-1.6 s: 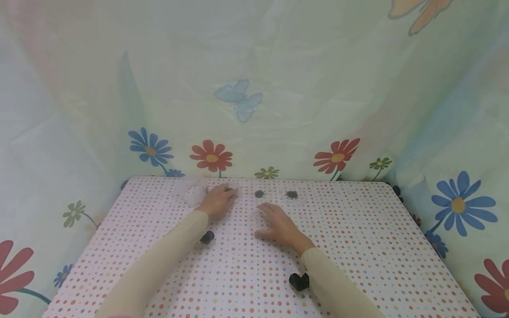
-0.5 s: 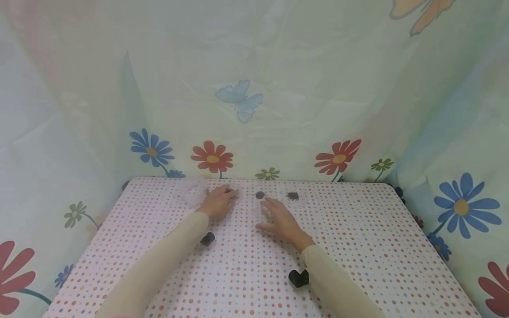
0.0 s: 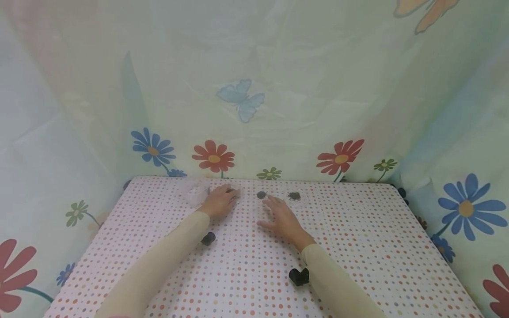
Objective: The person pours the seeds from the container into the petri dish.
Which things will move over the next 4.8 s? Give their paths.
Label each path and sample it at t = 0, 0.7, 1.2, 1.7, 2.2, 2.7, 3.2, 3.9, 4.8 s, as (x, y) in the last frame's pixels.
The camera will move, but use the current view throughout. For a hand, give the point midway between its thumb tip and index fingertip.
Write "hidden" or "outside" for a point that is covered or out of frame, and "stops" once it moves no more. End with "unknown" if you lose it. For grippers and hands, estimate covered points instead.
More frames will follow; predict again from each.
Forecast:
clear petri dish lid: (264, 211) (264, 210) (264, 207) (264, 204) (264, 203) (264, 201) (263, 200) stops

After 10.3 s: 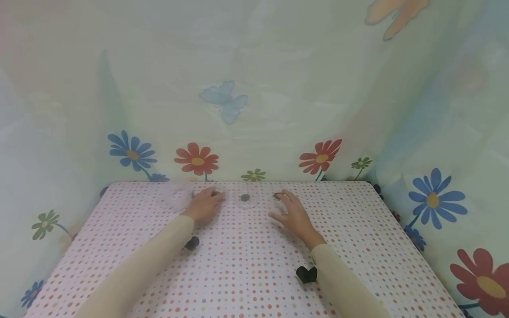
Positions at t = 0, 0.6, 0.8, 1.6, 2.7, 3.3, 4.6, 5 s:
clear petri dish lid: hidden (284, 222) (284, 222) (284, 222) (286, 222) (288, 214) (283, 203) (282, 201)
right hand: (284, 204) (292, 216) (293, 220) (294, 229) (297, 222) (297, 214) (292, 203) (291, 201)

